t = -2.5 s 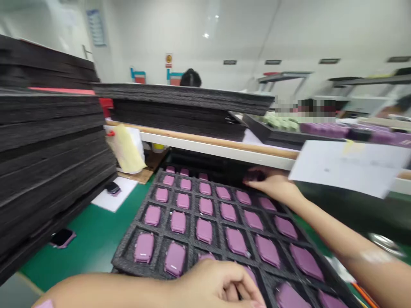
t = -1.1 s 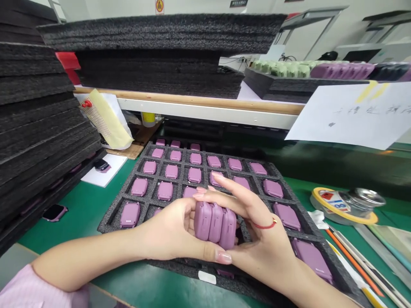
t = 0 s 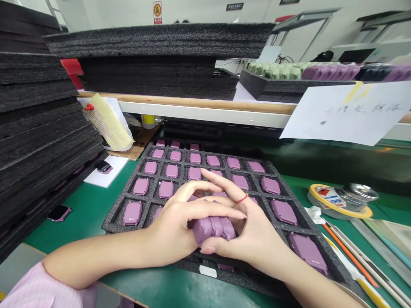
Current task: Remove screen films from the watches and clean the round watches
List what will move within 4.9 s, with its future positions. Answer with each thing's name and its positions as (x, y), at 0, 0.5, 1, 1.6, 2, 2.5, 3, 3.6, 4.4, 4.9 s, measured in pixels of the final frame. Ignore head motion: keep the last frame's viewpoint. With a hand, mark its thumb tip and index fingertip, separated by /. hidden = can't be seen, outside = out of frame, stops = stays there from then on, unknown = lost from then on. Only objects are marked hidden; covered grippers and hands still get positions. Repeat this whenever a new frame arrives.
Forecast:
purple smartwatch: (227, 229) (229, 219) (232, 222) (222, 215) (229, 218) (225, 218) (222, 226) (224, 226) (225, 228) (227, 232)
purple smartwatch: (216, 228) (217, 215) (219, 214) (210, 213) (217, 214) (213, 214) (212, 223) (213, 223) (214, 225) (216, 227)
purple smartwatch: (202, 230) (204, 213) (205, 207) (199, 212) (203, 211) (202, 211) (202, 221) (203, 221) (203, 223) (204, 225)
white-tipped cleaning stick: hidden hidden hidden hidden hidden hidden hidden (358, 260) (408, 196) (359, 180)
left hand: (230, 238)/(241, 213) (238, 249)/(231, 211) (224, 212)/(224, 206) (231, 225)/(225, 204) (232, 246)/(223, 205) (238, 250)/(223, 206) (233, 243)/(224, 208) (232, 250)/(224, 211) (236, 259)/(224, 216) (232, 260)/(224, 219)
right hand: (196, 243)/(201, 170) (198, 231)/(217, 165) (203, 222)/(220, 163) (199, 223)/(216, 169) (199, 227)/(214, 162) (198, 227)/(214, 161) (313, 206)/(295, 194) (330, 241)/(325, 243) (383, 194)/(391, 196) (336, 183)/(341, 183)

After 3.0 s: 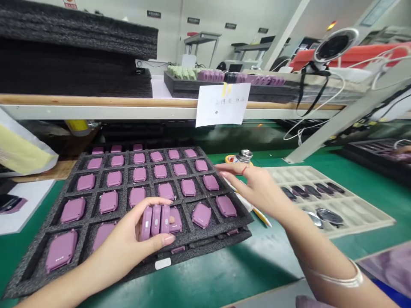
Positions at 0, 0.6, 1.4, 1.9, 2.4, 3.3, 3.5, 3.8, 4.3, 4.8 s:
purple smartwatch: (165, 220) (166, 219) (167, 221) (169, 223) (170, 233) (172, 231) (172, 231) (173, 243) (172, 228) (172, 225)
purple smartwatch: (156, 221) (157, 220) (158, 222) (160, 224) (160, 231) (163, 230) (163, 230) (163, 236) (162, 227) (162, 225)
purple smartwatch: (146, 223) (148, 223) (148, 225) (150, 226) (150, 227) (151, 232) (153, 230) (153, 234) (151, 230) (151, 228)
white-tipped cleaning stick: hidden (252, 201) (261, 153) (242, 150) (154, 228) (152, 248) (158, 219) (158, 233) (250, 183) hidden
white wiping cloth: (227, 180) (227, 180) (227, 180) (227, 180) (227, 180) (227, 180) (227, 180) (227, 180) (227, 180) (224, 162)
left hand: (173, 231)/(166, 202) (174, 238)/(166, 205) (177, 245)/(166, 209) (175, 247)/(167, 212) (177, 247)/(167, 217) (180, 259)/(171, 223) (180, 256)/(170, 220) (180, 260)/(173, 220) (177, 253)/(173, 215) (177, 250)/(171, 211)
right hand: (222, 176)/(213, 170) (239, 195)/(238, 198) (253, 155)/(256, 155) (233, 155)/(236, 154) (157, 223)/(152, 227) (160, 226)/(156, 238) (159, 219)/(157, 222) (162, 228)/(157, 234) (234, 180)/(236, 183) (225, 166)/(233, 170)

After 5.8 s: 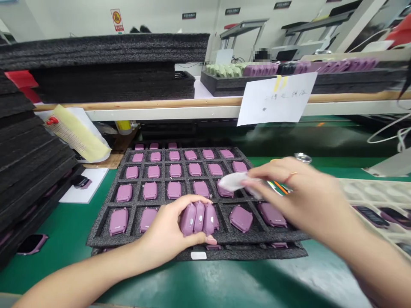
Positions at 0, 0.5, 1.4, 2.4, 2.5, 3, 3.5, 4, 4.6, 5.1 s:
purple smartwatch: (209, 219) (193, 206) (197, 212) (188, 212) (195, 211) (194, 215) (197, 208) (190, 212) (193, 213) (175, 207)
purple smartwatch: (199, 216) (187, 207) (194, 212) (188, 212) (191, 213) (191, 219) (196, 210) (190, 213) (190, 216) (174, 212)
purple smartwatch: (188, 219) (178, 213) (181, 212) (176, 212) (179, 216) (178, 223) (182, 210) (179, 213) (178, 220) (167, 221)
white wiping cloth: (233, 181) (304, 196) stops
left hand: (214, 240)/(210, 205) (209, 222)/(195, 183) (217, 244)/(190, 174) (218, 236)/(210, 202) (217, 238)/(209, 201) (209, 233)/(209, 204) (218, 256)/(180, 161) (216, 241)/(215, 203) (207, 229)/(208, 201) (181, 181)/(197, 198)
right hand: (251, 179)/(253, 181) (206, 234)/(184, 178) (181, 222)/(177, 178) (179, 244)/(168, 188) (188, 261)/(177, 179) (201, 196)/(173, 175) (178, 229)/(192, 155) (177, 228)/(180, 165) (223, 191)/(212, 196) (192, 206)/(193, 208)

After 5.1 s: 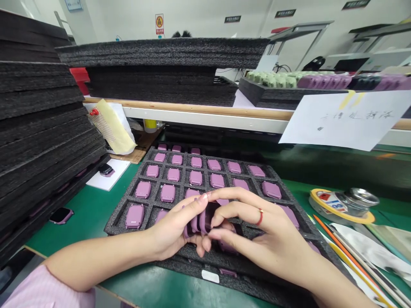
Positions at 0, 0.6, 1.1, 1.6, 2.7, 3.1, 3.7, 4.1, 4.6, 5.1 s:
purple smartwatch: (204, 221) (203, 217) (203, 218) (202, 218) (222, 182) (257, 157) (248, 158) stops
purple smartwatch: (195, 222) (187, 218) (186, 219) (187, 222) (196, 213) (199, 220) (197, 213) (201, 216) (202, 216) (199, 213)
purple smartwatch: (186, 229) (180, 222) (180, 223) (182, 228) (186, 223) (187, 228) (184, 221) stops
clear screen film: hidden (205, 217) (219, 203) (207, 218) hidden hidden hidden hidden hidden hidden
clear screen film: hidden hidden hidden hidden hidden (202, 220) (201, 213) (236, 185) (223, 193) (203, 214)
left hand: (208, 192)/(221, 213) (199, 186)/(221, 212) (198, 188)/(214, 212) (206, 194)/(209, 219) (207, 193)/(206, 203) (207, 196)/(214, 213) (198, 185)/(212, 210) (199, 187)/(219, 211) (201, 187)/(220, 211) (201, 187)/(212, 216)
right hand: (216, 221)/(218, 224) (203, 234)/(202, 194) (233, 224)/(222, 224) (200, 239)/(197, 210) (221, 190)/(218, 179) (245, 146)/(246, 150) (203, 226)/(208, 215) (244, 183)/(245, 190) (233, 202)/(231, 201) (208, 238)/(200, 225)

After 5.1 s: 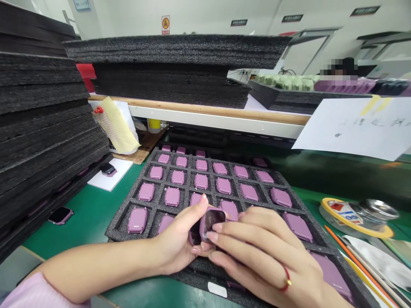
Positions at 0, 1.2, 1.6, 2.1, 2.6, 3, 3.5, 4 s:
purple smartwatch: (213, 224) (235, 149) (217, 156) stops
purple smartwatch: (195, 233) (206, 231) (210, 238) (213, 224) (217, 226) (220, 230) (219, 230) (214, 225)
clear screen film: hidden (206, 231) (210, 238) (213, 224) (217, 226) (254, 195) (229, 214) (216, 224)
left hand: (213, 194)/(222, 225) (211, 196)/(229, 222) (215, 200)/(239, 239) (213, 193)/(224, 223) (213, 192)/(230, 216) (219, 195)/(240, 228) (219, 196)/(231, 231) (216, 193)/(219, 225)
right hand: (218, 250)/(211, 236) (225, 151)/(231, 151) (212, 154)/(212, 155) (213, 244)/(224, 239) (223, 235)/(226, 241) (275, 189)/(278, 203) (248, 231)/(237, 228) (220, 248)/(221, 233)

